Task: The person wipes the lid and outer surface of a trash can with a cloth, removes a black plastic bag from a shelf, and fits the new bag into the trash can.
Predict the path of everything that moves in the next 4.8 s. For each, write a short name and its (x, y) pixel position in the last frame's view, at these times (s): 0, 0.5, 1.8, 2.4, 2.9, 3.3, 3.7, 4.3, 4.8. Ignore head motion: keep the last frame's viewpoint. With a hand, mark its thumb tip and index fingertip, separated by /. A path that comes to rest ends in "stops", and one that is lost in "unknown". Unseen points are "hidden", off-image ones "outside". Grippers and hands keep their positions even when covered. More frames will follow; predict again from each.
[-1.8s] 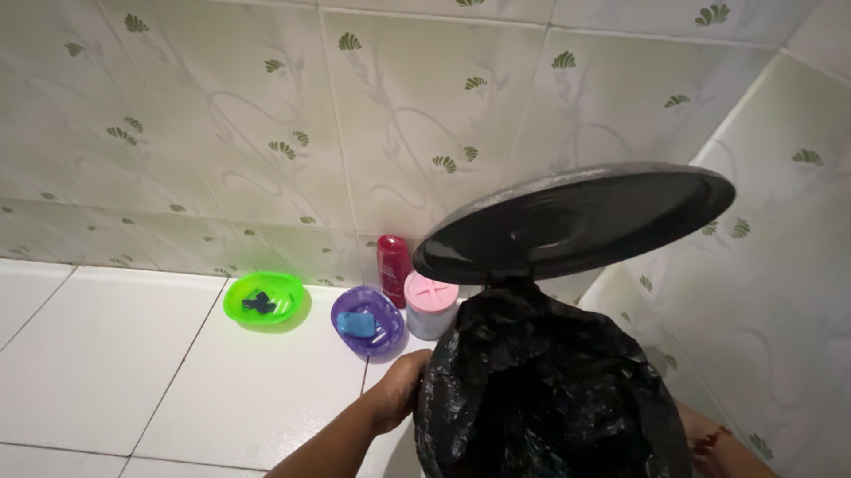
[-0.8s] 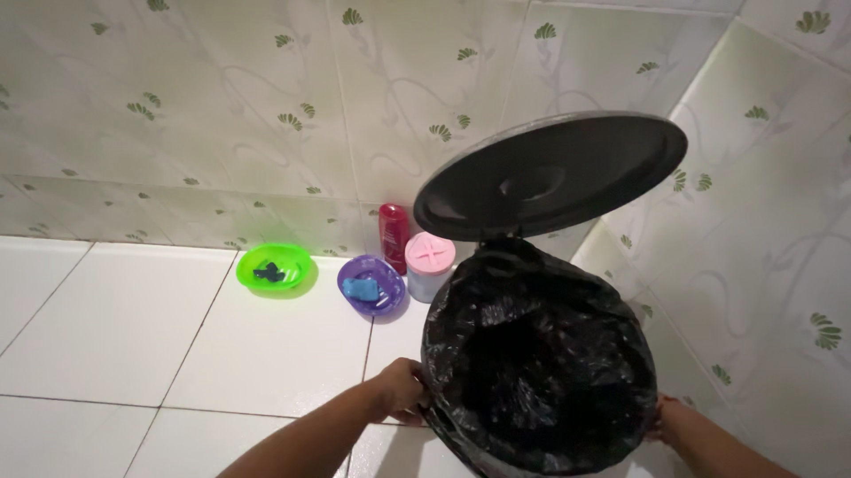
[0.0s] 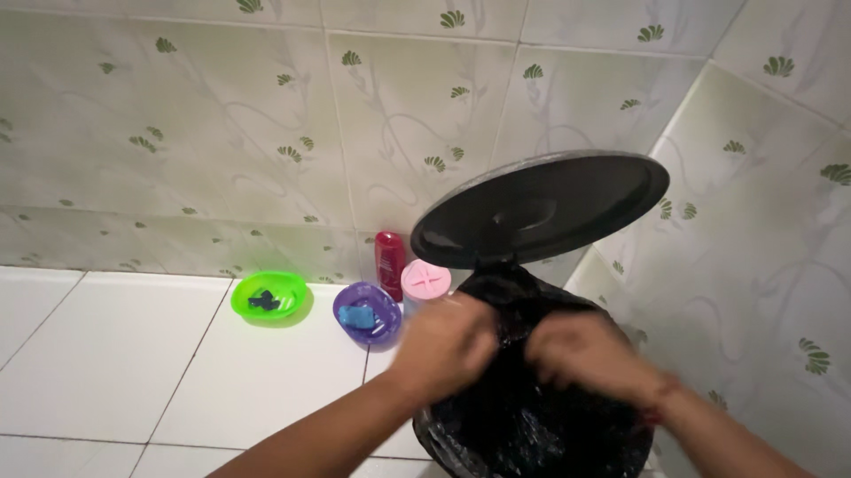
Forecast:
black plastic trash bag: (532, 392) (538, 366) (544, 362) (556, 366) (555, 364) (547, 372) (544, 385) (541, 387) (549, 388)
gray trash can with hinged lid: (529, 339) (529, 339) (529, 339) (548, 329) (547, 326) (543, 335) (541, 335) (539, 334) (548, 342)
left hand: (476, 334)/(475, 324) (477, 396)/(490, 362) (511, 349)/(517, 324) (496, 304)/(517, 270) (498, 306)/(522, 276) (497, 310)/(520, 279) (497, 308)/(520, 278) (496, 324)/(514, 277) (536, 391)/(542, 370)
right hand: (560, 346)/(550, 347) (536, 419)/(526, 374) (527, 427)/(522, 411) (514, 388)/(504, 365) (509, 394)/(500, 375) (522, 403)/(517, 404) (503, 393)/(492, 395) (534, 388)/(519, 376) (587, 338)/(569, 315)

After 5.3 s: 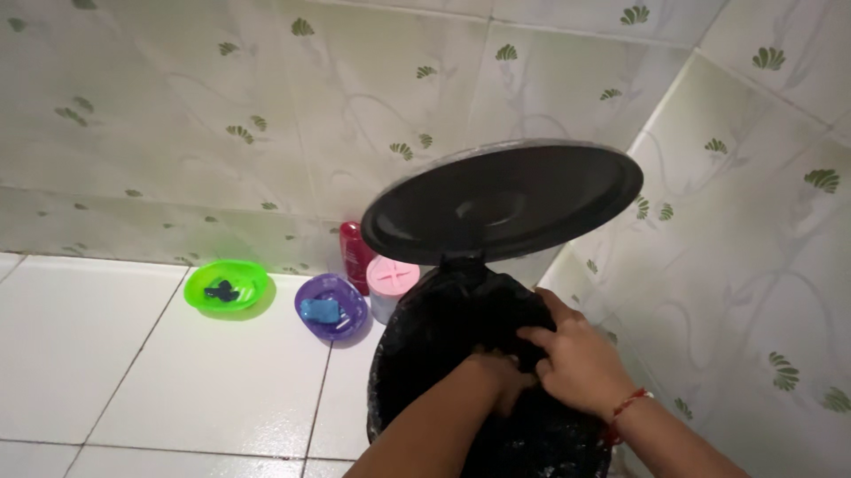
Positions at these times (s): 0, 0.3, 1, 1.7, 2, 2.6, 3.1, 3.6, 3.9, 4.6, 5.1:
left hand: (505, 415)/(537, 385) (500, 420)/(506, 406) (521, 424)/(525, 404) outside/(375, 439) outside/(387, 423) outside/(379, 422) outside/(376, 426) outside/(382, 420) stops
right hand: (546, 366)/(517, 332) (546, 366)/(519, 335) (544, 354)/(517, 319) (505, 455)/(487, 473) (484, 454)/(471, 459) (435, 450)/(438, 446) (460, 411)/(443, 404) (464, 407)/(470, 402) (421, 386)/(426, 376) (481, 398)/(469, 402) (473, 399)/(453, 400)

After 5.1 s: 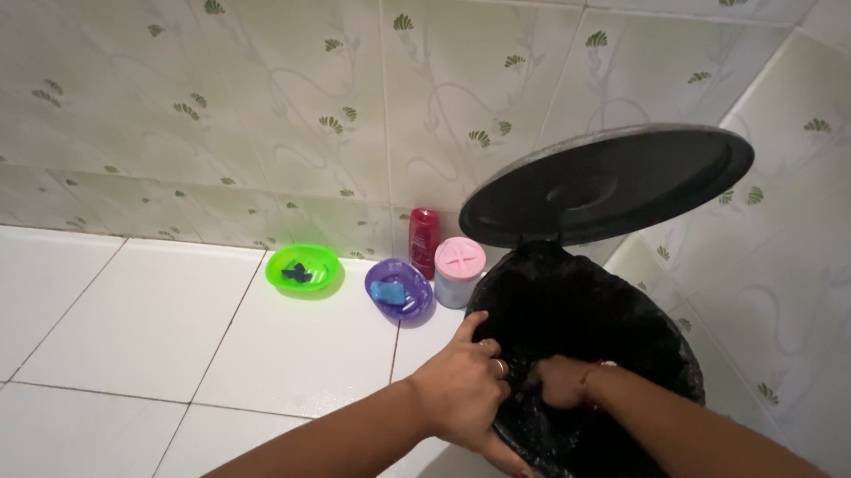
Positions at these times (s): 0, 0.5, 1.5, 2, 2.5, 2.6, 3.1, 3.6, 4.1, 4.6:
black plastic trash bag: (585, 364) (582, 361) (558, 351) (562, 359) (569, 356) (571, 358) (569, 360) (574, 361) (566, 364) (568, 349)
gray trash can with hinged lid: (585, 324) (584, 317) (573, 320) (573, 320) (573, 320) (573, 320) (573, 320) (573, 320) (568, 324) (568, 316)
left hand: outside/(477, 397) (514, 470)/(482, 400) (532, 330)/(537, 271) (519, 347)/(518, 274) (518, 341)/(517, 270) (520, 345)/(517, 268) (527, 339)/(514, 284) (543, 445)/(537, 378) (533, 470)/(497, 412) (535, 450)/(488, 408)
right hand: (552, 389)/(529, 389) (538, 334)/(519, 313) (575, 293)/(565, 258) (579, 315)/(574, 254) (624, 322)/(614, 257) (628, 324)/(621, 258) (639, 319)/(623, 258) (637, 318)/(622, 256) (559, 363)/(558, 311) (545, 432)/(541, 388)

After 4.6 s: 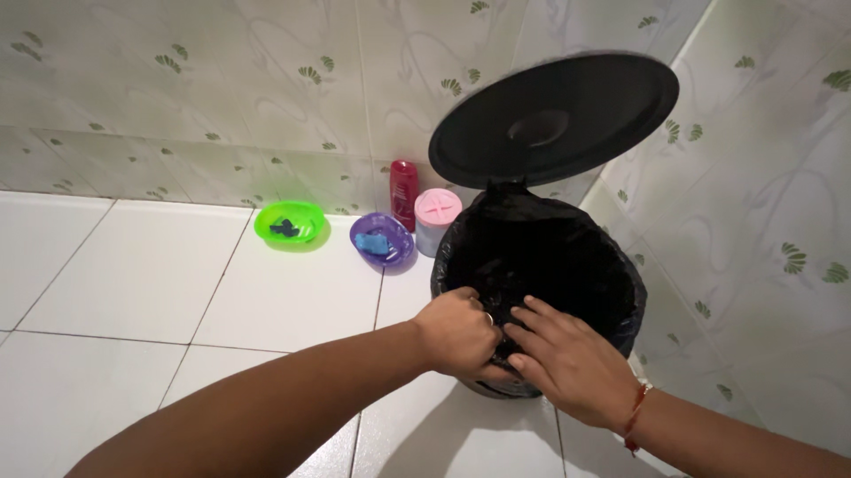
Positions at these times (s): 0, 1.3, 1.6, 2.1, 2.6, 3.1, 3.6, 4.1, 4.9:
black plastic trash bag: (539, 289) (539, 296) (538, 289) (544, 289) (543, 284) (543, 284) (551, 265) (564, 249) (555, 274)
gray trash can with hinged lid: (536, 255) (540, 259) (540, 256) (543, 256) (539, 257) (540, 259) (550, 246) (561, 225) (558, 254)
left hand: (508, 381)/(466, 348) (493, 395)/(483, 324) (531, 393)/(515, 331) (527, 304)/(510, 239) (515, 281)/(486, 218) (512, 280)/(481, 218) (512, 272)/(481, 210) (511, 283)/(480, 213) (441, 204)/(447, 224)
right hand: (517, 362)/(514, 326) (563, 401)/(576, 356) (557, 374)/(557, 352) (579, 283)/(573, 238) (553, 273)/(549, 212) (569, 275)/(578, 212) (593, 273)/(610, 224) (631, 141)/(694, 72) (658, 218)/(691, 171)

